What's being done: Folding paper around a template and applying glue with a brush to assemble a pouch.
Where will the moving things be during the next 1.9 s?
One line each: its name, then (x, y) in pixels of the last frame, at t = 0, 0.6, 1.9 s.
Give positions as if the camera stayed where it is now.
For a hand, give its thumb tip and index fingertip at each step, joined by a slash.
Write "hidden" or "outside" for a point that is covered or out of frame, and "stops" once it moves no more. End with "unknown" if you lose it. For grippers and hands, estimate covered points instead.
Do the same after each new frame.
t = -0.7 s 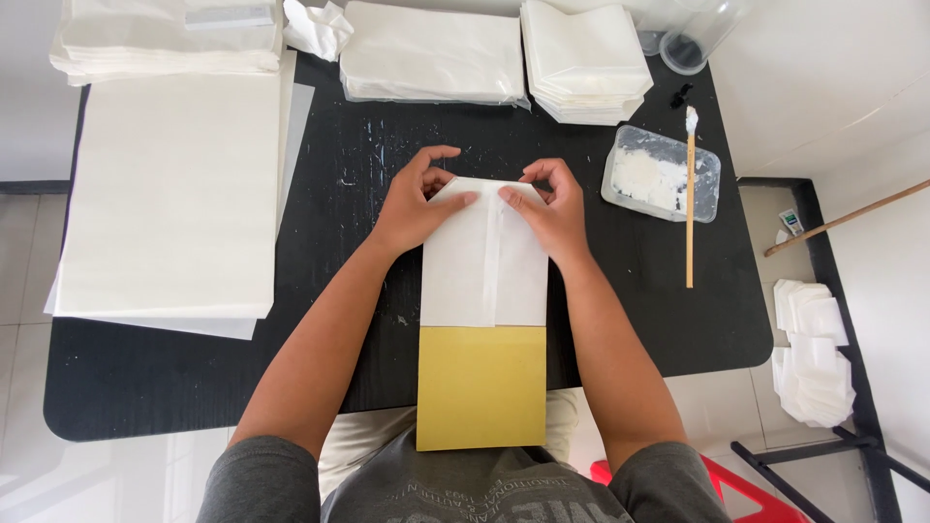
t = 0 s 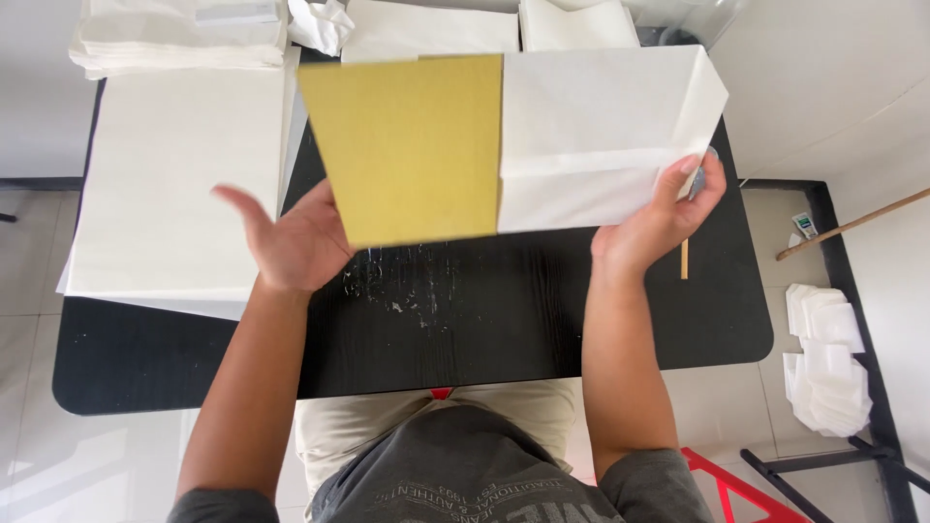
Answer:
yellow cardboard template: (429, 148) (337, 184) (298, 214)
white folded paper pouch: (603, 138) (582, 157) (580, 42)
left hand: (221, 192)/(367, 162) (257, 202)/(251, 194) (172, 453)/(436, 374)
right hand: (699, 156)/(706, 151) (675, 170)/(674, 179) (572, 82)/(583, 92)

